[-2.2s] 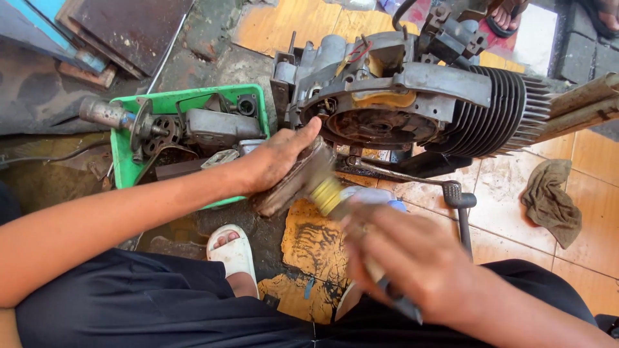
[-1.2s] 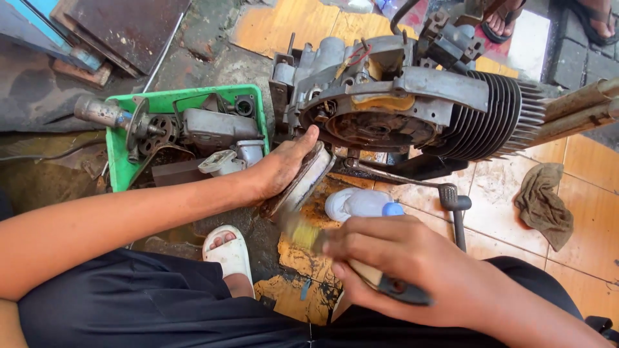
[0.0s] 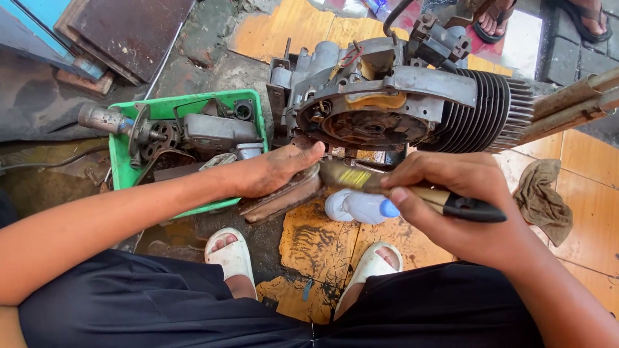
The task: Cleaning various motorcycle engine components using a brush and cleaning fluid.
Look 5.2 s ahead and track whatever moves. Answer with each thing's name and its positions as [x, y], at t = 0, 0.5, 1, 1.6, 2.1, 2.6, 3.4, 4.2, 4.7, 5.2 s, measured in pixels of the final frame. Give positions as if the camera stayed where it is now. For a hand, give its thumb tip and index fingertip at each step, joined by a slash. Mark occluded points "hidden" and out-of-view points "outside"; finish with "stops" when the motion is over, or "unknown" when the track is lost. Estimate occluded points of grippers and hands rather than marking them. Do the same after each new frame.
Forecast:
paintbrush with black-tipped wooden handle: [406, 191] [337, 255] [332, 241] [354, 225] [360, 204] [359, 225] [348, 240] [374, 196] [372, 196] [362, 228]
oval metal engine part with holes: [285, 193] [300, 186] [290, 178] [291, 173] [296, 186] [306, 184] [308, 187] [312, 187] [311, 184] [311, 181]
left hand: [322, 147]/[284, 176] [305, 130]/[325, 167] [316, 154]/[315, 162] [305, 144]/[280, 135] [312, 142]/[318, 159] [311, 140]/[340, 167] [300, 126]/[343, 152] [309, 128]/[334, 135] [306, 127]/[347, 144] [305, 125]/[344, 140]
right hand: [392, 191]/[385, 190] [321, 264]/[310, 251] [321, 254]/[310, 243] [344, 224]/[337, 218] [349, 215]/[341, 204] [346, 234]/[335, 224] [336, 256]/[320, 245] [368, 214]/[356, 188] [359, 212]/[352, 189] [355, 241]/[340, 229]

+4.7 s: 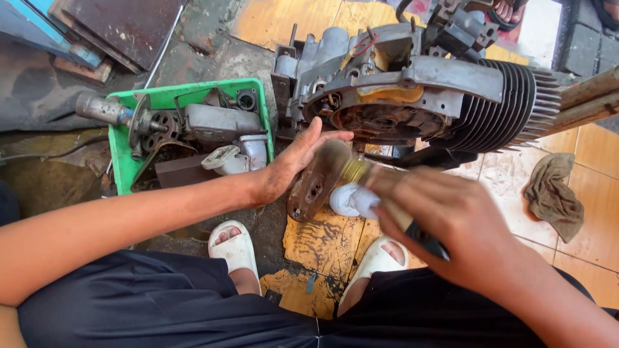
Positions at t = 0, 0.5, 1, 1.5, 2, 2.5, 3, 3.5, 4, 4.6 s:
paintbrush with black-tipped wooden handle: [385, 198] [373, 232] [364, 246] [370, 235] [402, 198] [406, 186] [384, 208] [381, 227] [417, 183] [377, 215]
oval metal engine part with holes: [317, 182] [317, 178] [323, 178] [321, 178] [318, 180] [315, 184] [317, 181] [310, 178] [307, 168] [302, 172]
left hand: [312, 122]/[355, 138] [312, 119]/[352, 134] [312, 121]/[356, 131] [311, 120]/[351, 127] [314, 122]/[348, 134] [320, 130]/[348, 142] [318, 125]/[351, 149] [332, 172]/[340, 148] [330, 139]/[335, 161] [322, 123]/[339, 170]
right hand: [370, 215]/[363, 191] [367, 247]/[349, 233] [351, 265]/[336, 247] [361, 250]/[338, 228] [390, 215]/[376, 188] [391, 201]/[382, 179] [374, 221]/[354, 198] [375, 248]/[353, 229] [401, 195]/[398, 171] [364, 227]/[349, 205]

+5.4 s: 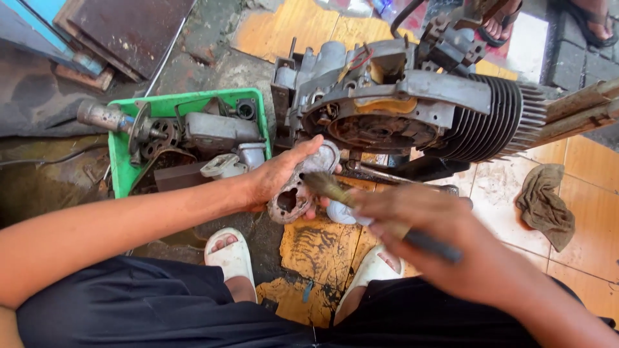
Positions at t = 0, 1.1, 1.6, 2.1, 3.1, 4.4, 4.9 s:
paintbrush with black-tipped wooden handle: [379, 218] [349, 238] [340, 227] [322, 225] [333, 250] [383, 212] [369, 242]
oval metal engine part with holes: [303, 181] [307, 165] [309, 162] [315, 145] [299, 172] [293, 179] [292, 178]
left hand: [319, 138]/[340, 175] [312, 124]/[331, 154] [315, 127]/[318, 146] [324, 115]/[326, 131] [315, 148]/[311, 161] [298, 126]/[329, 176] [296, 132]/[305, 129]
right hand: [376, 238]/[352, 219] [341, 253]/[325, 241] [325, 235]/[315, 224] [327, 256]/[315, 229] [327, 262]/[311, 239] [381, 226]/[365, 202] [371, 259]/[350, 231]

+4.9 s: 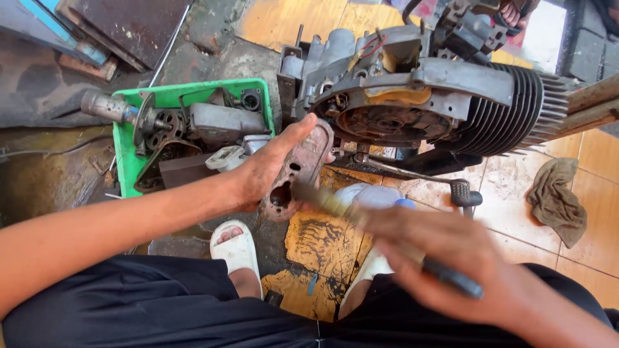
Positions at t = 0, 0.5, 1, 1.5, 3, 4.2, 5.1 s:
paintbrush with black-tipped wooden handle: [382, 237] [369, 247] [366, 233] [361, 239] [385, 212] [397, 198] [372, 243]
oval metal engine part with holes: [300, 169] [307, 177] [303, 162] [306, 168] [299, 172] [305, 179] [312, 174]
left hand: [305, 121]/[313, 118] [310, 120]/[340, 173] [303, 105]/[325, 169] [309, 112]/[326, 168] [299, 115]/[342, 160] [315, 126]/[333, 176] [317, 139]/[315, 127]
right hand: [384, 254]/[362, 225] [365, 265]/[341, 247] [365, 259]/[342, 229] [360, 257]/[338, 234] [382, 234]/[361, 199] [384, 215]/[369, 190] [364, 260]/[341, 238]

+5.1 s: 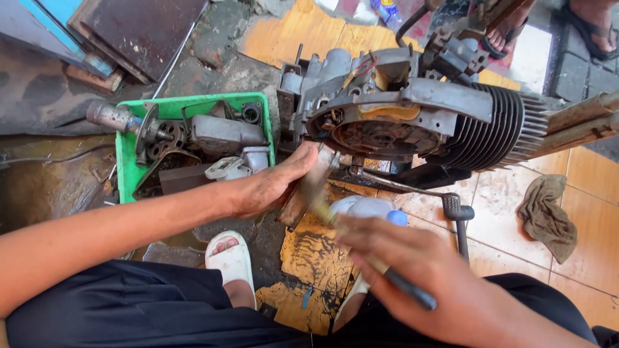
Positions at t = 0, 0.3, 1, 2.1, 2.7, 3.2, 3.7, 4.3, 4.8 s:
paintbrush with black-tipped wooden handle: [363, 248] [369, 245] [381, 232] [364, 254] [408, 200] [389, 209] [382, 201] [338, 226] [242, 196]
oval metal engine part with holes: [308, 186] [305, 194] [305, 193] [305, 194] [307, 177] [293, 196] [293, 175] [265, 160] [185, 159]
left hand: [313, 152]/[312, 141] [316, 158]/[336, 171] [318, 155]/[331, 173] [312, 155]/[315, 148] [330, 209]/[342, 171] [305, 202]/[323, 189] [299, 129]/[336, 152] [271, 108]/[283, 117] [186, 121]/[210, 151]
right hand: [355, 265]/[334, 244] [360, 259]/[341, 235] [374, 248]/[356, 217] [361, 271]/[338, 246] [394, 207]/[383, 196] [380, 225]/[362, 206] [376, 222]/[364, 196] [335, 240]/[315, 219] [237, 206]/[226, 201]

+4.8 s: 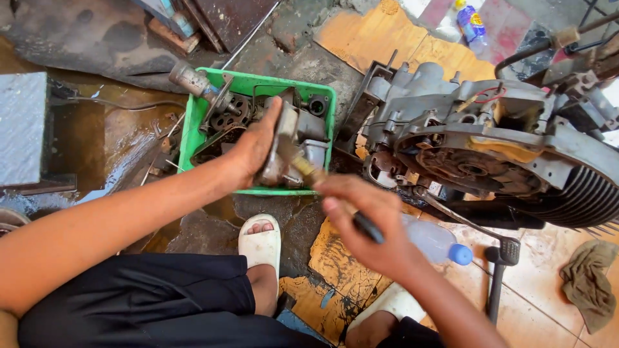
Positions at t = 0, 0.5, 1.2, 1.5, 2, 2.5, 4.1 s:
paintbrush with black-tipped wooden handle: [334, 195] [299, 194] [343, 181] [342, 180] [343, 173] [337, 162] outside
oval metal engine part with holes: [280, 143] [257, 140] [257, 142] [261, 155] [264, 158] stops
left hand: [279, 103]/[282, 135] [265, 103]/[273, 126] [266, 155]/[251, 135] [263, 147]/[249, 128] [260, 146]/[252, 128] [300, 105]/[296, 97] unknown
right hand: [327, 204]/[315, 196] [299, 200]/[289, 194] [343, 182]/[335, 181] [342, 181]/[335, 182] [342, 169]/[337, 172] [325, 149]/[322, 168] outside/[592, 313]

